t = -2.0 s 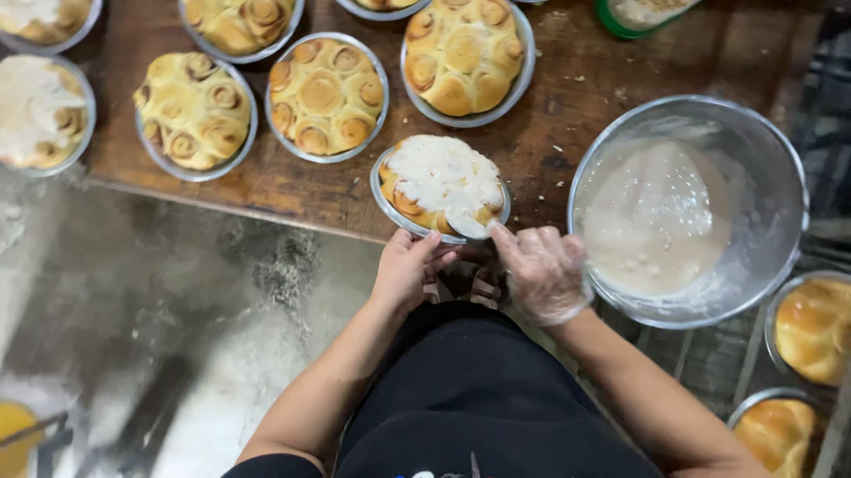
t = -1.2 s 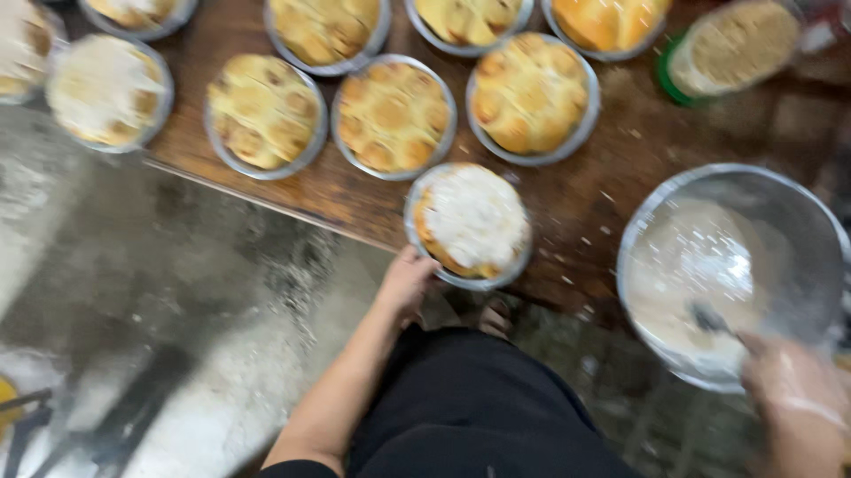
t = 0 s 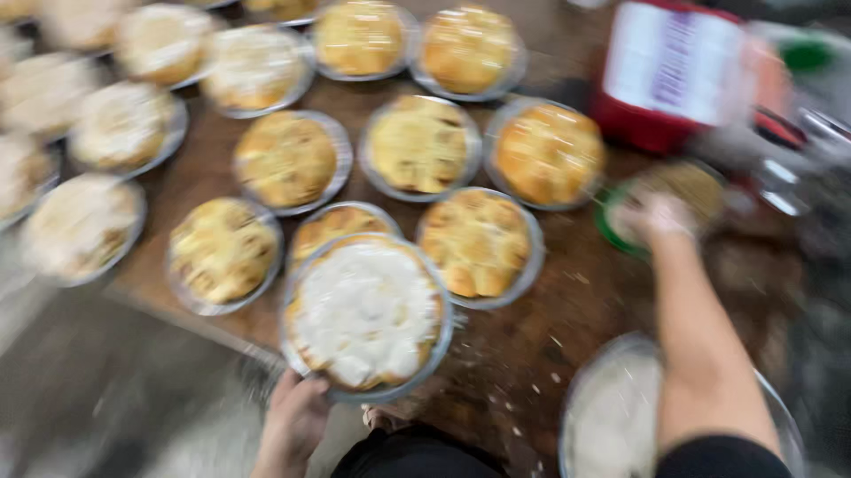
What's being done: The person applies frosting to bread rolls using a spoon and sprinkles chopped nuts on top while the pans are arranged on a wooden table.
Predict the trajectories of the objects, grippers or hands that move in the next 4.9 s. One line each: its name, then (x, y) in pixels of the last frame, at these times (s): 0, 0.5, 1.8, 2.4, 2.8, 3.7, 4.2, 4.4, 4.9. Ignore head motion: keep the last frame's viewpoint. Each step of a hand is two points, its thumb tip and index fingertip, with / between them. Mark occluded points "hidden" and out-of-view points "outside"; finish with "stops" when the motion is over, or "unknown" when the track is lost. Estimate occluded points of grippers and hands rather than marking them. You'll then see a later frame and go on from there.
round pan of frosted cinnamon rolls: (367, 316) (386, 270) (342, 273) (332, 269) (343, 275) (345, 253) (271, 239) (195, 232) (182, 191)
round pan of cinnamon rolls: (290, 161) (290, 161) (290, 161) (290, 161) (290, 161) (290, 161) (290, 161) (290, 161) (344, 159)
left hand: (319, 384)/(322, 345) (348, 336)/(345, 308) (314, 318)/(316, 301) (304, 320)/(307, 300) (311, 324)/(320, 301) (322, 315)/(320, 290) (245, 292)/(251, 268) (184, 292)/(191, 269) (172, 242)/(175, 223)
right hand: (628, 215)/(634, 195) (660, 161)/(663, 163) (349, 272)/(351, 261) (346, 258)/(344, 238) (440, 189)/(439, 172) (609, 147)/(612, 135) (255, 187)/(256, 176) (363, 143)/(366, 142) (410, 183)/(410, 171)

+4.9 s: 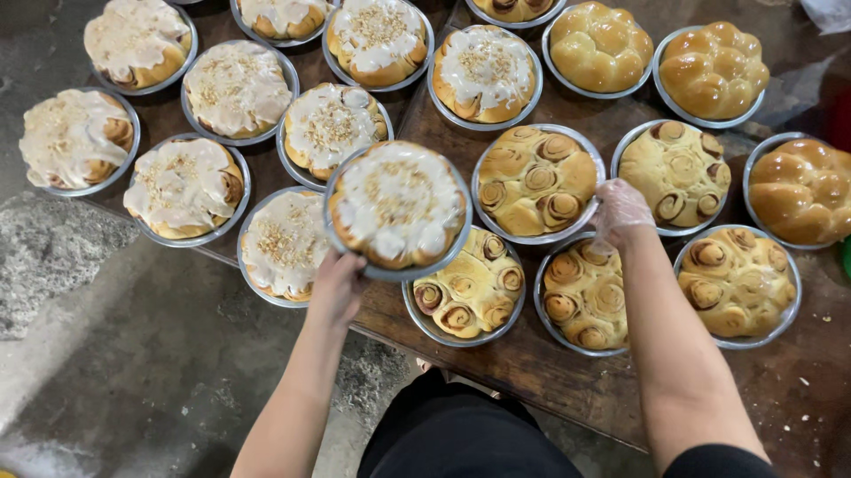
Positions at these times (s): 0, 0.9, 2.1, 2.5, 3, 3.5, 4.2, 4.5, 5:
round pan of frosted cinnamon rolls: (398, 208) (399, 169) (405, 168) stops
round pan of cinnamon rolls: (537, 182) (682, 461) (663, 407) (663, 407) (663, 407) (663, 407) (644, 391) (656, 402) (652, 411)
metal spoon: hidden outside outside outside outside (828, 474) (714, 439) (723, 424) (715, 431)
left hand: (361, 258)/(358, 237) (359, 188)/(357, 187) (508, 317)/(508, 309) outside/(754, 445) outside/(814, 471) outside/(759, 467) (619, 447)/(622, 438) (633, 454)/(633, 442) (614, 435)/(616, 420)
right hand: (596, 211)/(595, 199) outside outside outside outside outside (743, 464)/(731, 442) (759, 448)/(745, 427) (758, 452)/(741, 433)

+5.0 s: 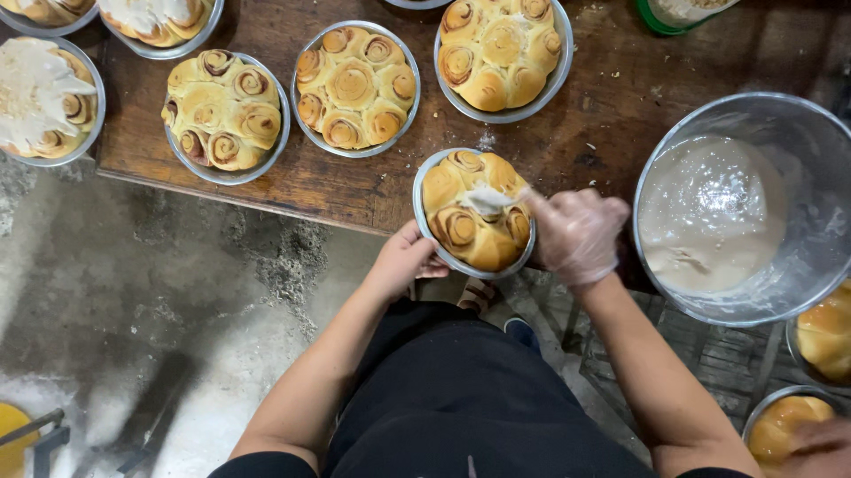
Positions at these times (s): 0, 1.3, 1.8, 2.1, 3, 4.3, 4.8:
round pan of cinnamon rolls: (475, 211) (468, 197) (467, 193) (450, 197) (458, 206) (477, 193) (490, 195)
metal spoon: (500, 202) (674, 240) (676, 232) (466, 185) (475, 214) (649, 241) (541, 203)
left hand: (436, 241)/(443, 229) (404, 218)/(405, 207) (417, 232)/(420, 226) (402, 219)/(406, 211) (413, 217)/(419, 206) (456, 247)/(455, 236) (468, 228)/(470, 211)
right hand: (542, 211)/(526, 198) (693, 266)/(686, 253) (664, 266)/(660, 248) (505, 209)/(493, 195) (512, 237)/(499, 223) (666, 265)/(660, 249) (580, 224)/(565, 211)

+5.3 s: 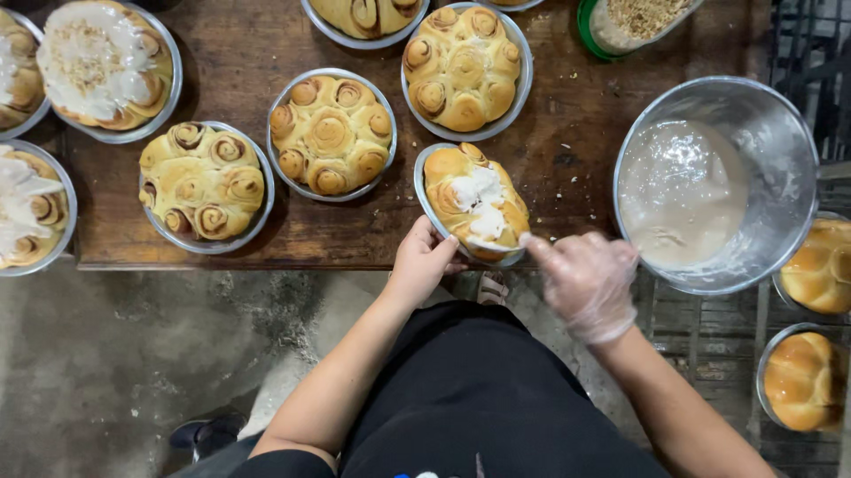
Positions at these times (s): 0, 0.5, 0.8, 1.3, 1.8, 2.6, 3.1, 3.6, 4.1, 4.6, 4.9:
round pan of cinnamon rolls: (472, 203) (478, 210) (469, 216) (462, 199) (484, 213) (478, 221) (482, 225) (473, 205) (496, 208) (490, 208) (488, 209)
metal spoon: (503, 247) (518, 228) (566, 239) (631, 234) (531, 213) (519, 215) (550, 261) (634, 225) (553, 205) (523, 240) (531, 210)
left hand: (455, 234)/(456, 221) (447, 232)/(451, 217) (418, 229)/(419, 225) (445, 259)/(443, 253) (470, 255)/(463, 234) (442, 242)/(439, 236) (442, 253)/(438, 245) (452, 263)/(452, 256) (485, 249)/(483, 232) (475, 248)/(472, 231) (466, 244)/(466, 230)
right hand: (546, 250)/(530, 233) (553, 250)/(531, 232) (612, 262)/(603, 250) (657, 252)/(646, 238) (569, 223)/(554, 211) (563, 228)/(541, 210) (608, 265)/(598, 244) (652, 243)/(643, 229) (584, 229)/(565, 209) (568, 237)/(549, 227) (566, 219)/(547, 202)

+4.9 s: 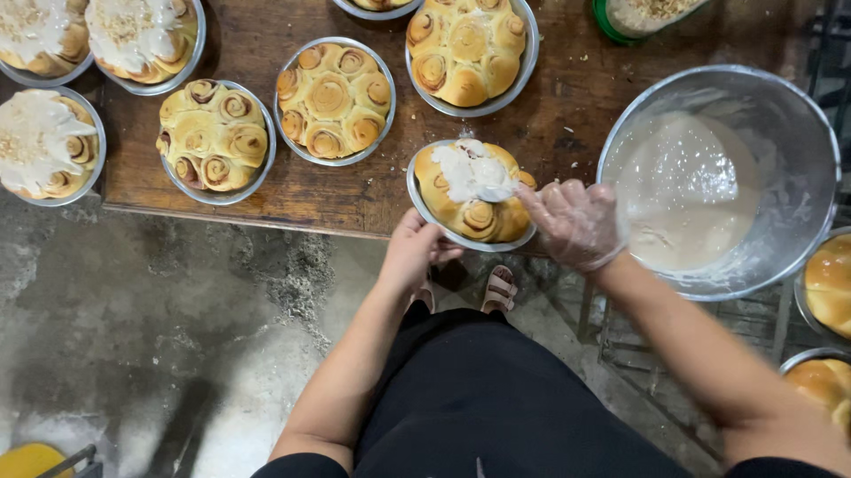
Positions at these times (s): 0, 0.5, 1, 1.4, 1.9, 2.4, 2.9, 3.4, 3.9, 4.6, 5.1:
round pan of cinnamon rolls: (472, 194) (473, 191) (464, 183) (468, 183) (476, 181) (479, 193) (437, 192) (480, 186) (480, 187) (466, 189) (487, 194)
metal spoon: (501, 191) (522, 224) (613, 223) (568, 200) (505, 188) (517, 192) (615, 251) (516, 202) (512, 213) (618, 240) (517, 217)
left hand: (443, 226)/(446, 212) (435, 227)/(435, 217) (436, 253)/(439, 247) (458, 234)/(458, 222) (471, 227)/(470, 213) (454, 229)/(453, 213) (406, 245)/(403, 237) (467, 231)/(466, 216) (490, 231)/(487, 215) (419, 242)/(414, 229) (472, 240)/(470, 225)
right hand: (536, 202)/(518, 185) (580, 235)/(563, 221) (645, 244)/(632, 234) (597, 225)/(590, 211) (539, 204)/(529, 193) (563, 208)/(544, 185) (652, 270)/(638, 261) (559, 226)/(546, 207) (547, 225)/(537, 208) (652, 258)/(640, 250) (559, 234)/(548, 223)

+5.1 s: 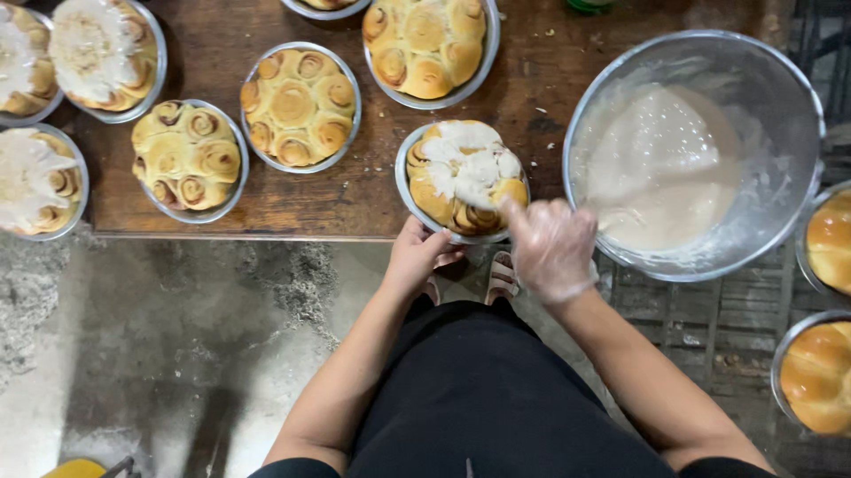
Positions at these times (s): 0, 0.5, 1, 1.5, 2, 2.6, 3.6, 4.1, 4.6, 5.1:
round pan of cinnamon rolls: (463, 181) (458, 177) (445, 178) (443, 174) (455, 179) (450, 179) (457, 179) (464, 180) (449, 179) (465, 181)
metal spoon: (484, 203) (478, 220) (611, 196) (558, 208) (506, 185) (598, 199) (488, 195) (499, 214) (591, 213) (470, 207)
left hand: (447, 230)/(445, 215) (445, 224)/(444, 206) (405, 224)/(408, 209) (430, 238)/(433, 232) (447, 233)/(449, 222) (417, 236)/(421, 228) (438, 227)/(439, 212) (447, 226)/(447, 218) (417, 241)/(419, 236) (452, 233)/(453, 219)
right hand: (527, 217)/(516, 206) (518, 222)/(504, 209) (644, 213)/(630, 207) (598, 225)/(587, 209) (522, 203)/(510, 195) (636, 217)/(626, 204) (534, 199)/(509, 184) (527, 242)/(516, 216) (622, 234)/(615, 220) (519, 219)/(499, 202)

